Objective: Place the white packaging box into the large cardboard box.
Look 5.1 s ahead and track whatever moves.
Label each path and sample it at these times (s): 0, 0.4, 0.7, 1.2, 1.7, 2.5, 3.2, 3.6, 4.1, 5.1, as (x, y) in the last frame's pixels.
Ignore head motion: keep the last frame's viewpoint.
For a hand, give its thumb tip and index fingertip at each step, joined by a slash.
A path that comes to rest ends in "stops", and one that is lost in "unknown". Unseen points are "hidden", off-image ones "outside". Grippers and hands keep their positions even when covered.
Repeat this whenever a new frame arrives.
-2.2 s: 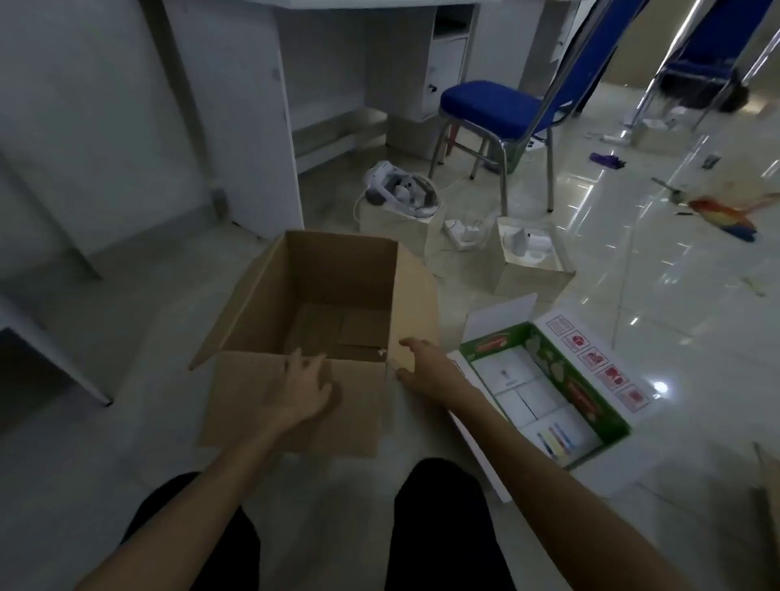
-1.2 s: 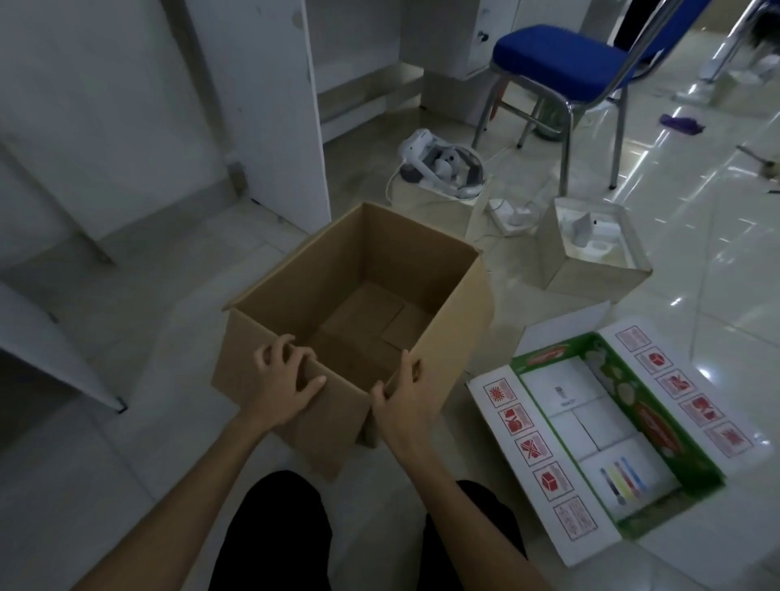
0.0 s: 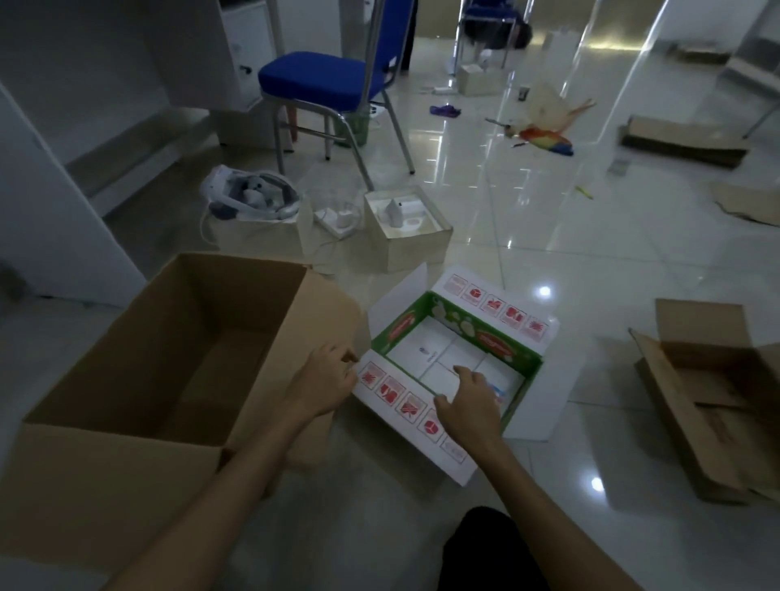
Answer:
white and green packaging box: (453, 366) (462, 359) (462, 356) (460, 371) (458, 399) (466, 400) (466, 400) (466, 400) (466, 400) (480, 401)
small brown ale-ale cardboard box: (721, 402) (721, 402) (721, 402) (721, 402) (721, 402) (721, 402) outside (752, 445) (737, 445) (737, 445)
left hand: (352, 364)/(355, 359) (390, 323)/(382, 303) (387, 307)/(379, 299) (408, 355)/(398, 357) (382, 393)/(381, 395) (670, 401)/(652, 383) (693, 435)/(705, 434) (673, 467)/(653, 457) (492, 410)/(488, 388) (399, 345)/(397, 349)
right hand: (435, 395)/(456, 366) (521, 401)/(577, 382) (566, 393)/(569, 376) (526, 353)/(532, 336) (529, 391)/(534, 378) outside outside outside (640, 436)/(656, 421) (613, 380)/(607, 382)

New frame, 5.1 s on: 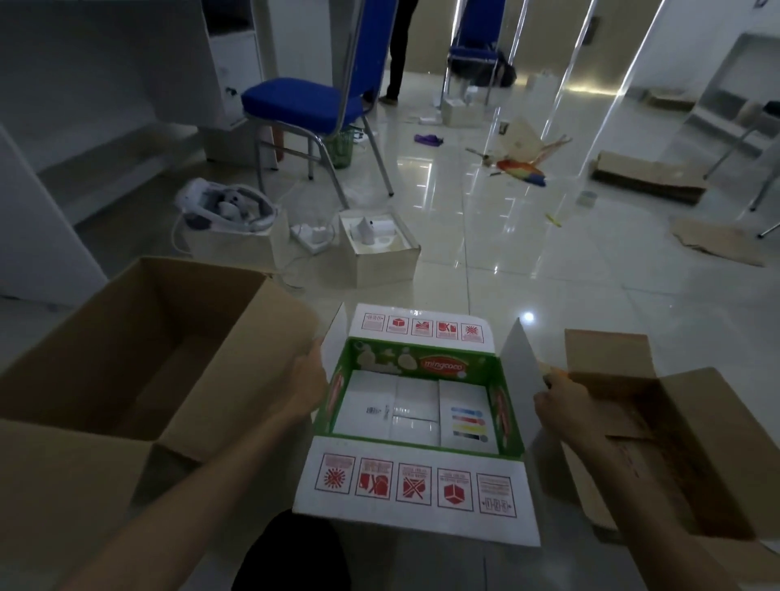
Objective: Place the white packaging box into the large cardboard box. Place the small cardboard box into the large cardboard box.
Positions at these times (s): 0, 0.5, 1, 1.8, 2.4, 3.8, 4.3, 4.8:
white and green packaging box: (420, 408) (335, 359) (198, 325) (129, 314) (112, 315) (166, 387) (157, 380) (159, 367)
left hand: (337, 348)/(336, 353) (165, 303)/(179, 274) outside outside outside/(13, 356) (102, 443)/(121, 444) (135, 416)/(103, 443) (134, 404)/(144, 407)
right hand: (539, 389)/(534, 390) (515, 328)/(510, 325) (344, 276)/(339, 281) (234, 205)/(230, 198) (213, 201)/(207, 195) (217, 322)/(222, 316) (198, 344)/(241, 345) (203, 344)/(212, 350)

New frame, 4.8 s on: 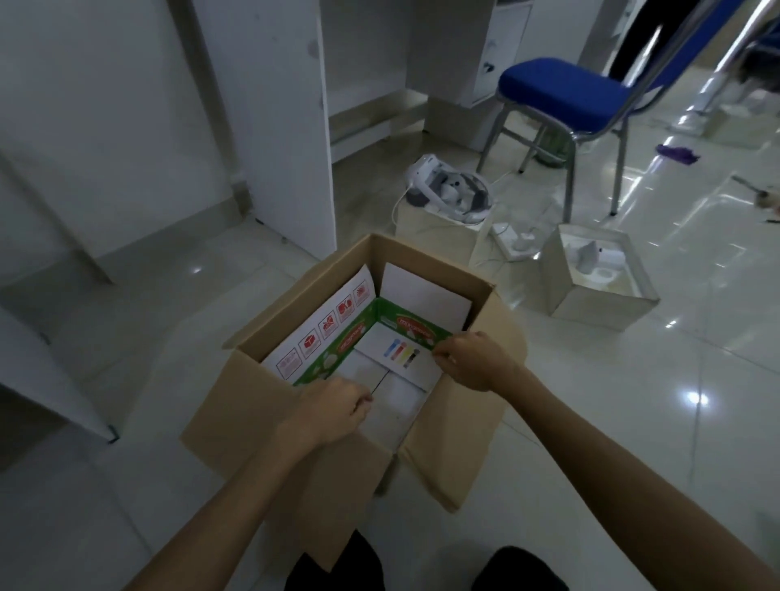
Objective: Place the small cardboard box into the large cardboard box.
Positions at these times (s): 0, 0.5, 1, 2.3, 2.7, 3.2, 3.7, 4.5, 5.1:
small brown ale-ale cardboard box: hidden hidden hidden outside outside outside outside (497, 329) (369, 292)
left hand: (373, 396)/(374, 398) (542, 526)/(550, 500) outside outside outside outside (696, 442)/(683, 458) (317, 291)/(297, 223) (300, 350)/(314, 346)
right hand: (438, 355)/(438, 360) (614, 523)/(603, 469) outside outside outside outside outside (675, 224)/(675, 173) (478, 210)/(465, 180)

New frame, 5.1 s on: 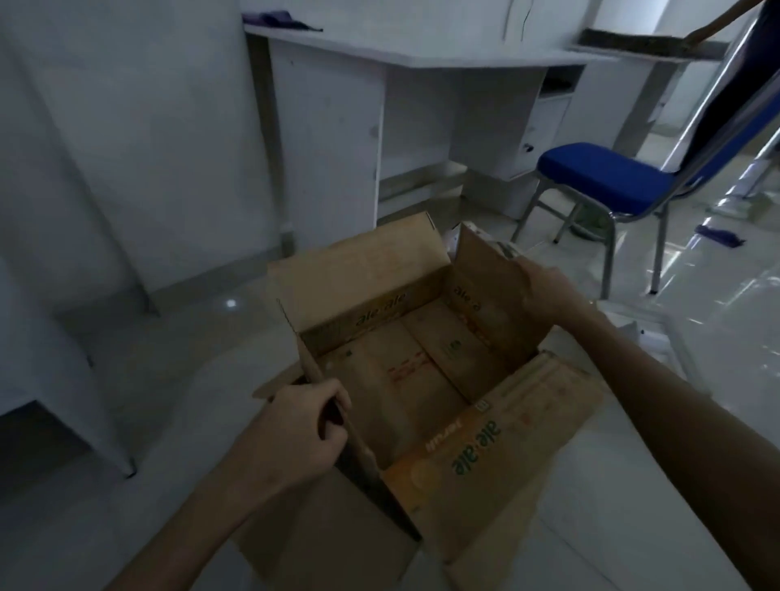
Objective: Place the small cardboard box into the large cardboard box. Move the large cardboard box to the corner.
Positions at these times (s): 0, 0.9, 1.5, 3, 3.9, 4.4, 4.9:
large brown cardboard box: (353, 512) (353, 512) (353, 512) (352, 458) (344, 450) (334, 433) (324, 417)
small brown ale-ale cardboard box: (412, 372) (402, 411) (400, 419) (350, 447) (350, 447) (337, 438) (325, 429)
left hand: (339, 422)/(353, 420) (352, 497)/(365, 491) (363, 463)/(382, 475) (364, 536)/(284, 487) outside/(177, 569) unknown
right hand: (518, 291)/(506, 261) (478, 322)/(465, 308) (466, 370)/(463, 373) (443, 419)/(469, 366) (474, 379)/(488, 371) unknown

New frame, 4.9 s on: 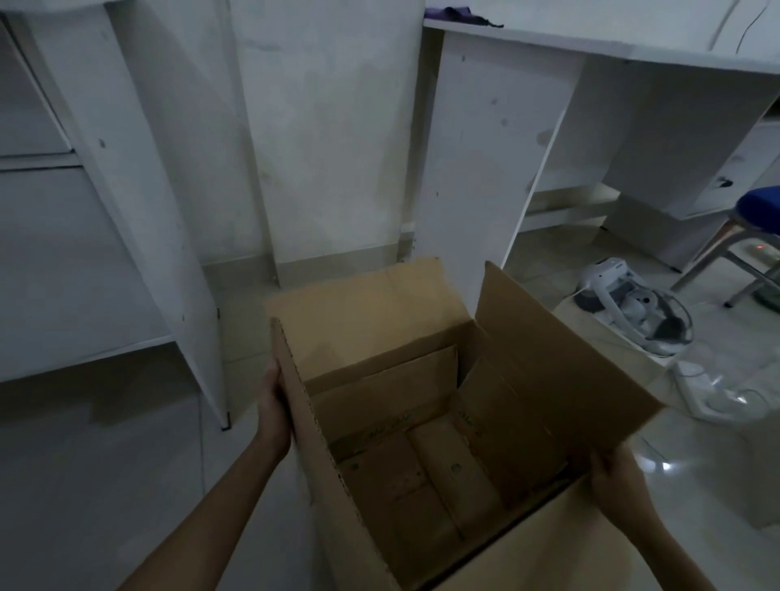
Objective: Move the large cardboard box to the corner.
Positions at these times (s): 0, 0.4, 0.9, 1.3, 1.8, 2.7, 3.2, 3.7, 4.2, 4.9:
large brown cardboard box: (433, 457) (392, 451) (373, 398) (344, 339) (309, 302) (310, 303) (295, 285) (293, 278) (283, 255) (297, 277)
small brown ale-ale cardboard box: (420, 463) (387, 464) (363, 411) (340, 351) (309, 313) (306, 313) (292, 292) (290, 286) (275, 265) (286, 287)
left hand: (272, 362)/(300, 352) (239, 371)/(268, 366) (235, 289)/(236, 304) (244, 261)/(218, 263) (192, 241)/(174, 234) (222, 379)/(207, 376) (214, 350)/(221, 372) (206, 338)/(211, 363) (224, 347)/(212, 353) (298, 339)/(292, 344)
right hand: (595, 455)/(595, 435) (540, 446)/(546, 418) (513, 390)/(504, 413) (475, 369)/(468, 368) (434, 340)/(429, 330) (421, 322)/(417, 321) (396, 298)/(396, 290) (391, 290)/(389, 287) (365, 252)/(372, 250) (312, 192)/(341, 207)

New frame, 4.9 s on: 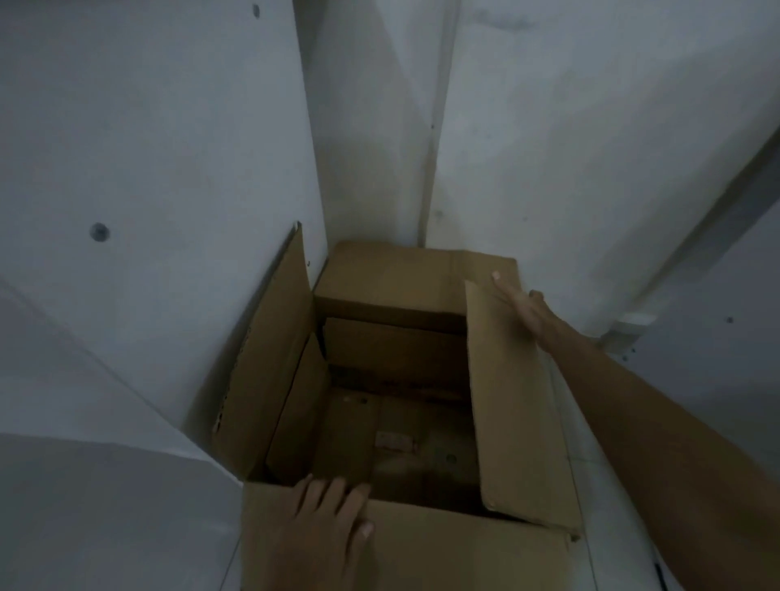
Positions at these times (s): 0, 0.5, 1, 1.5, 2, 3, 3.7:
large brown cardboard box: (408, 420) (410, 400) (409, 390) (414, 375) (417, 363) (417, 363) (405, 369)
small brown ale-ale cardboard box: (390, 420) (395, 402) (394, 390) (408, 380) (409, 369) (413, 369) (404, 375)
left hand: (366, 538)/(362, 516) (390, 483)/(390, 450) (387, 475)/(388, 449) (376, 445)/(377, 426) (380, 434)/(376, 409) (346, 424)/(341, 419) (333, 423)/(338, 400)
right hand: (490, 271)/(531, 289) (462, 265)/(522, 264) (446, 305)/(507, 272) (578, 342)/(572, 343) (590, 345)/(591, 331) (574, 443)/(568, 447) (518, 441)/(555, 407)

